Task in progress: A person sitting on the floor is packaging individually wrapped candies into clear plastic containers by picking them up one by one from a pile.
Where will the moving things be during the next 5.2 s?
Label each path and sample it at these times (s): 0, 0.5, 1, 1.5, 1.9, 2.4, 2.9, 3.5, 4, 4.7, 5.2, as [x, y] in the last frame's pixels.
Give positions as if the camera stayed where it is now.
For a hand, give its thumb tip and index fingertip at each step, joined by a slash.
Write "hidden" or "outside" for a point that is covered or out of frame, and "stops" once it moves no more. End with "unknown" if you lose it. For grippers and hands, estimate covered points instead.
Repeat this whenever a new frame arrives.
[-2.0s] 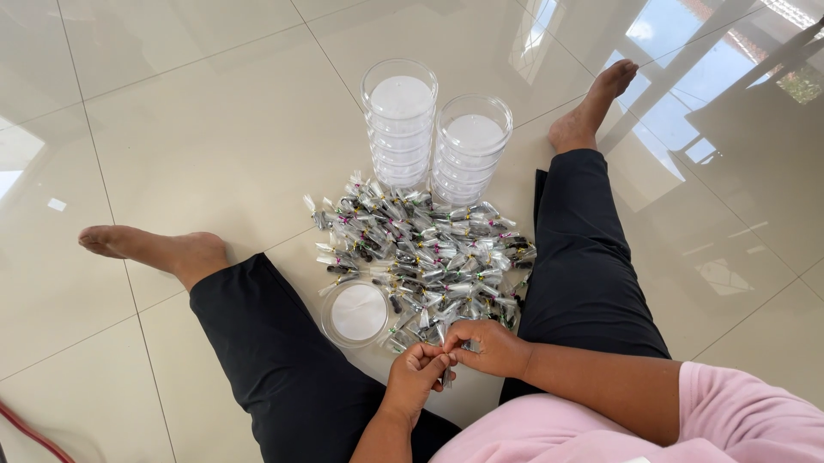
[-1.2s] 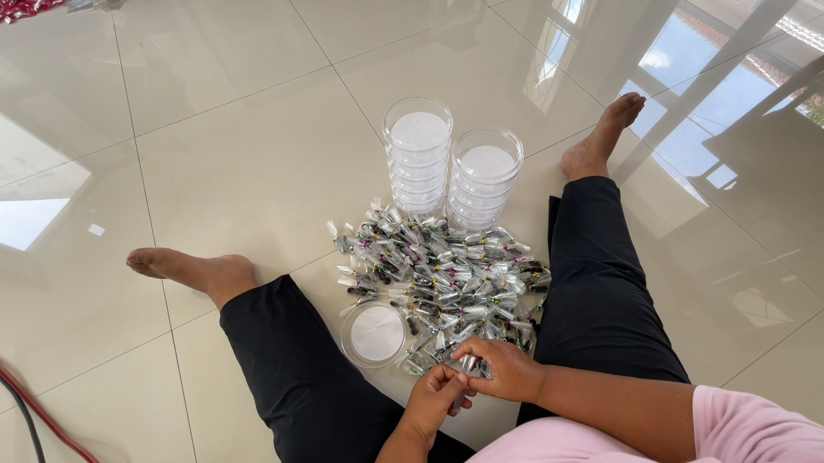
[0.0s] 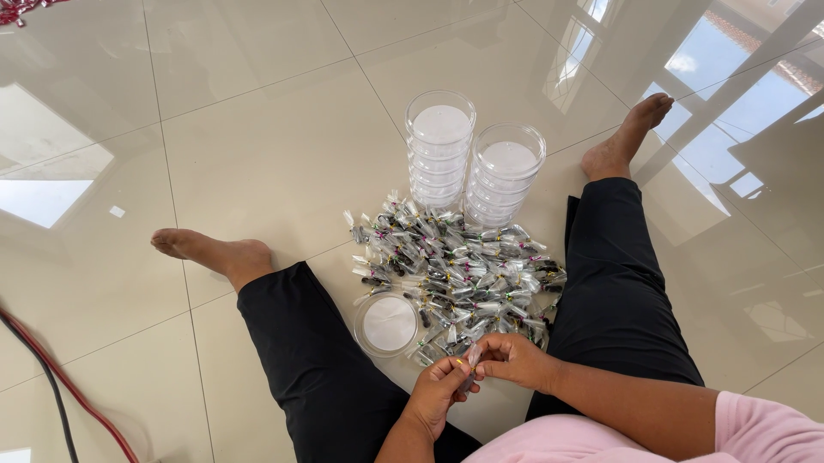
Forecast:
dark candy in clear wrapper with gold twist tie: [469, 369] [475, 372] [474, 373] [473, 372] [475, 368] [480, 376] [480, 376] [478, 380] [478, 380] [472, 364] [471, 351]
left hand: [468, 367]/[468, 372] [473, 374]/[469, 364] [472, 371]/[470, 353] [470, 367]/[472, 354] [472, 368]/[475, 358] [477, 381]/[472, 380] [477, 382]/[473, 372] [474, 378]/[472, 379] [472, 378]/[474, 378] [476, 377]/[476, 359] [460, 356]/[466, 351]
right hand: [481, 372]/[474, 363] [483, 379]/[466, 361] [482, 377]/[469, 371] [480, 373]/[482, 374] [484, 368]/[483, 368] [483, 375]/[488, 374] [484, 377]/[490, 376] [483, 375]/[482, 373] [483, 376]/[481, 375] [486, 367]/[488, 366] [490, 363]/[490, 362]

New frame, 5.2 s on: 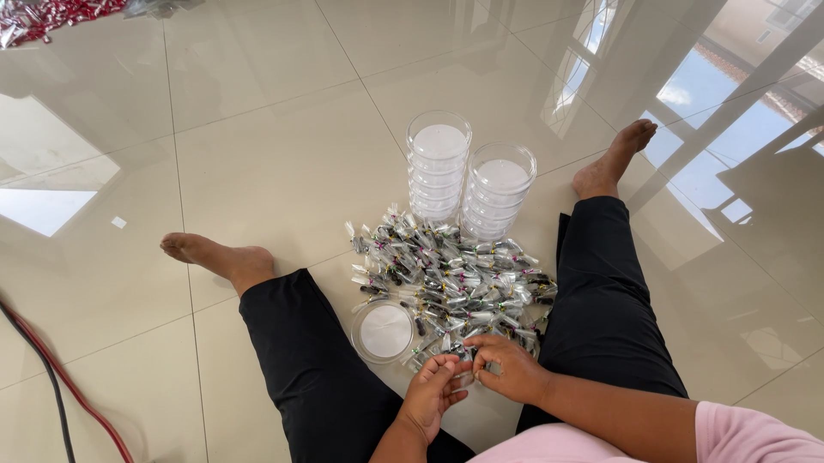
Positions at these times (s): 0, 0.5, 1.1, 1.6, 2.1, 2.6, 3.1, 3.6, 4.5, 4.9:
dark candy in clear wrapper with gold twist tie: [465, 363] [467, 375] [490, 377] [488, 372] [490, 383] [479, 374] [475, 370] [484, 362] [483, 358] [472, 363]
left hand: [453, 367]/[460, 363] [459, 373]/[461, 356] [477, 374]/[486, 380] unknown
right hand: [483, 375]/[483, 374] [480, 389]/[479, 388] [492, 379]/[497, 380] [496, 368]/[495, 369] [498, 385]/[497, 383] [493, 383]/[491, 384] [488, 380]/[480, 378] [495, 371]/[495, 372] [481, 370]/[485, 368] [482, 372]/[477, 363]

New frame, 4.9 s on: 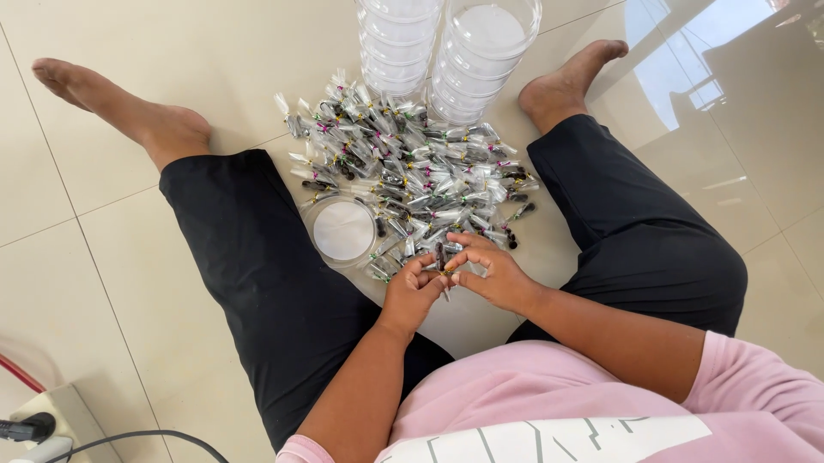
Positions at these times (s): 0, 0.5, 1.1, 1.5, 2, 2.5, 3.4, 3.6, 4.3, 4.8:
dark candy in clear wrapper with gold twist tie: [442, 268] [447, 273] [448, 272] [453, 272] [450, 273] [451, 272] [451, 271] [449, 271] [383, 246] [343, 225]
left hand: [443, 281]/[438, 257] [447, 284]/[443, 263] [448, 283]/[446, 264] [452, 282]/[448, 270] [454, 281]/[447, 272] [449, 278]/[448, 270] [452, 278]/[447, 270] [448, 278]/[444, 269] [390, 253]/[382, 252] [388, 257]/[365, 244]
right hand: [453, 277]/[448, 267] [457, 277]/[455, 278] [460, 280]/[460, 280] [456, 283]/[460, 280] [455, 283]/[461, 280] [457, 284]/[462, 280] [456, 283]/[462, 281] [454, 282]/[460, 281] [407, 272]/[412, 261] [371, 234]/[378, 232]

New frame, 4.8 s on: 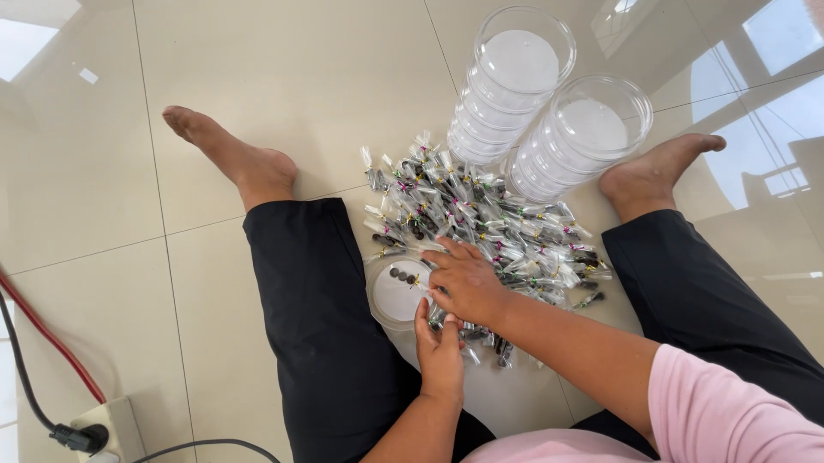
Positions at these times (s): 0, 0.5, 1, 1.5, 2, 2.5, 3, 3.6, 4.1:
dark candy in clear wrapper with gold twist tie: hidden hidden hidden [473, 330] [494, 336] [533, 395] [549, 405] [551, 401] [521, 387]
left hand: [450, 320]/[426, 300] [447, 321]/[424, 304] [462, 325]/[450, 302] [486, 339]/[478, 315] [483, 330]/[489, 323] [532, 392]/[531, 390] [546, 409]/[541, 398] [551, 416]/[544, 406] [520, 406]/[516, 394]
right hand: [435, 293]/[442, 292] [425, 292]/[427, 282] [483, 258]/[482, 254] [484, 263]/[486, 252] [528, 340]/[524, 330] [548, 383]/[541, 380] [566, 399]/[557, 395] [570, 406]/[558, 400] [531, 388]/[536, 389]

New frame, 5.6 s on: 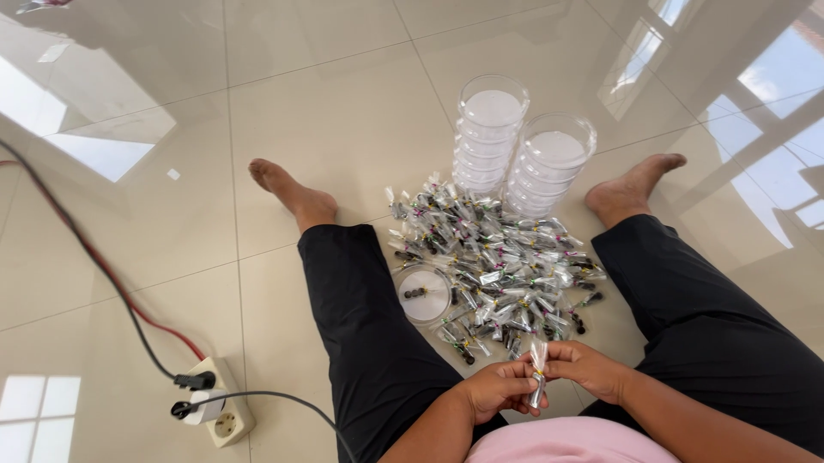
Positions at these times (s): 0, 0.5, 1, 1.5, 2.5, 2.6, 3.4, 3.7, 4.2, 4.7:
dark candy in clear wrapper with gold twist tie: [537, 377] [525, 369] [528, 361] [523, 348] [514, 342] [504, 335] [502, 331] [507, 334] [517, 344] [520, 350]
left hand: [533, 383]/[539, 383] [528, 386]/[521, 373] [527, 378]/[533, 375] [525, 363]/[524, 351] [517, 358]/[510, 342] [509, 350]/[502, 336] [502, 345]/[503, 329] [510, 353]/[509, 338] [517, 361]/[517, 348] [516, 360]/[519, 352]
right hand: [541, 369]/[524, 363] [539, 366]/[535, 369] [539, 363]/[535, 361] [541, 346]/[535, 345] [534, 358]/[529, 358] [533, 363]/[528, 360] [528, 335]/[522, 332] [518, 344]/[515, 336] [525, 347]/[525, 345] [531, 353]/[529, 349]

